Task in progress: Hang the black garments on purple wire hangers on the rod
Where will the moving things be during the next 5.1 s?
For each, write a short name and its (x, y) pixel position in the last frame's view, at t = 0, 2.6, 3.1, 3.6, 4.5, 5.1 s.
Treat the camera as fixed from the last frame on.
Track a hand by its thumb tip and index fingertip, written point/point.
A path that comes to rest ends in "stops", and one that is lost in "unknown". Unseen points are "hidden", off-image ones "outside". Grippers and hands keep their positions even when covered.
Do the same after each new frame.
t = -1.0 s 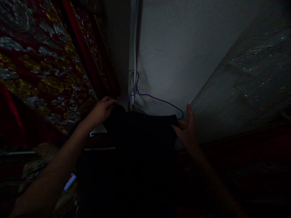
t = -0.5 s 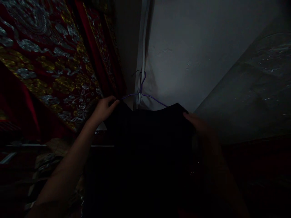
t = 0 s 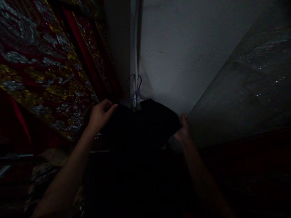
black garment: (139, 142) (133, 145) (132, 140) (134, 146) (134, 138) (136, 149)
left hand: (116, 105)/(115, 106) (129, 136)/(126, 137) (134, 150)/(135, 146) (132, 146)/(132, 147) (133, 147)/(136, 148) (132, 147)/(134, 148)
right hand: (177, 110)/(168, 111) (143, 134)/(143, 136) (136, 144)/(137, 152) (139, 134)/(140, 139) (136, 144)/(135, 148) (137, 119)/(136, 125)

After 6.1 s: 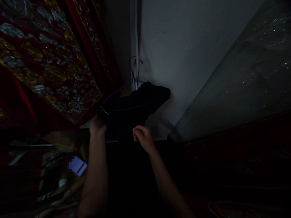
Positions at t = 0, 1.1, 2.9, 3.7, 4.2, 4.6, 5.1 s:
black garment: (127, 136) (138, 145) (136, 135) (134, 140) (132, 129) (133, 131) (127, 131)
purple wire hanger: (135, 83) (135, 83) (134, 84) (125, 108) (154, 83) (140, 83) (138, 84)
left hand: (99, 109)/(101, 113) (130, 140)/(131, 137) (117, 88)/(117, 88) (138, 100)/(139, 105) unknown
right hand: (134, 128)/(134, 135) (145, 108)/(142, 104) (171, 94)/(160, 98) (140, 123)/(139, 106) (157, 108)/(165, 92) (153, 109)/(157, 89) (138, 129)/(138, 135)

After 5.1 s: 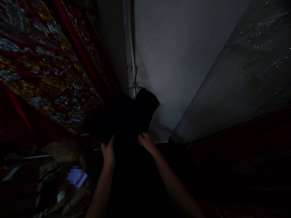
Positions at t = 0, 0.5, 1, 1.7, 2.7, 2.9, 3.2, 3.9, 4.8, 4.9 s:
black garment: (127, 136) (134, 129) (135, 141) (127, 137) (135, 145) (136, 143) (137, 143) (132, 152) (141, 139) (141, 140)
purple wire hanger: (135, 88) (135, 88) (135, 88) (135, 88) (135, 88) (135, 88) (147, 91) (140, 96) (136, 89) (136, 89)
left hand: (115, 135)/(107, 133) (139, 140)/(140, 141) (135, 109)/(138, 105) (97, 116)/(96, 123) (122, 135)/(124, 136) (112, 131)/(112, 132) (107, 117)/(113, 114) (116, 98)/(120, 94) (115, 98)/(117, 90) (114, 96)/(114, 94)
right hand: (138, 134)/(138, 140) (136, 131)/(137, 137) (138, 100)/(138, 106) (134, 130)/(133, 136) (142, 106)/(145, 112) (148, 107)/(154, 113) (154, 105)/(160, 112) (143, 120)/(139, 117) unknown

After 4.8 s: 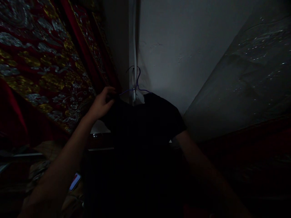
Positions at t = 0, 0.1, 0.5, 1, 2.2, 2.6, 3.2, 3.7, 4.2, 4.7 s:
black garment: (139, 142) (139, 143) (146, 143) (111, 153) (135, 139) (133, 135) (132, 134) (134, 139) (133, 142) (125, 142)
purple wire hanger: (136, 91) (137, 91) (149, 84) (101, 121) (133, 92) stops
left hand: (115, 99)/(117, 91) (115, 97)/(114, 95) (123, 91)/(125, 87) (108, 129)/(109, 130) (132, 140)/(131, 139) (133, 146)/(128, 135) (133, 143)/(131, 135) (134, 137)/(132, 130) (133, 104)/(134, 105) (100, 126)/(100, 133)

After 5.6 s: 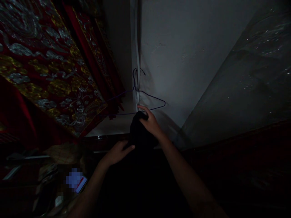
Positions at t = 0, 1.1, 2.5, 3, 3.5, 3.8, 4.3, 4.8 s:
black garment: (139, 154) (132, 148) (142, 137) (138, 152) (136, 137) (136, 138) (132, 139) (131, 138)
purple wire hanger: (135, 99) (138, 101) (126, 87) (134, 120) (155, 86) (140, 87) (140, 94) (140, 94)
left hand: (134, 146)/(136, 147) (112, 108)/(113, 102) (117, 97)/(114, 100) (144, 115)/(144, 120) (112, 119)/(118, 117) (122, 134)/(117, 129) (129, 143)/(129, 143) (128, 147)/(129, 146)
right hand: (139, 118)/(136, 112) (143, 119)/(145, 124) (188, 88)/(166, 95) unknown

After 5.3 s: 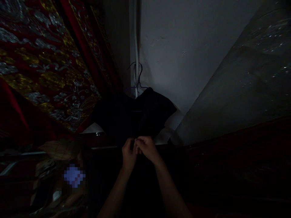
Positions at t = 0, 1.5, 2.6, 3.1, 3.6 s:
black garment: (134, 133) (128, 137) (142, 146) (139, 143) (138, 143)
purple wire hanger: (138, 90) (138, 90) (138, 90) (138, 90) (146, 95)
left hand: (137, 144)/(136, 140) (93, 105)/(97, 108) (136, 141)/(138, 140) (110, 118)/(110, 122) (100, 116)/(99, 121)
right hand: (136, 140)/(136, 145) (137, 129)/(136, 134) (148, 105)/(148, 107) (159, 108)/(164, 115) (157, 111)/(162, 117)

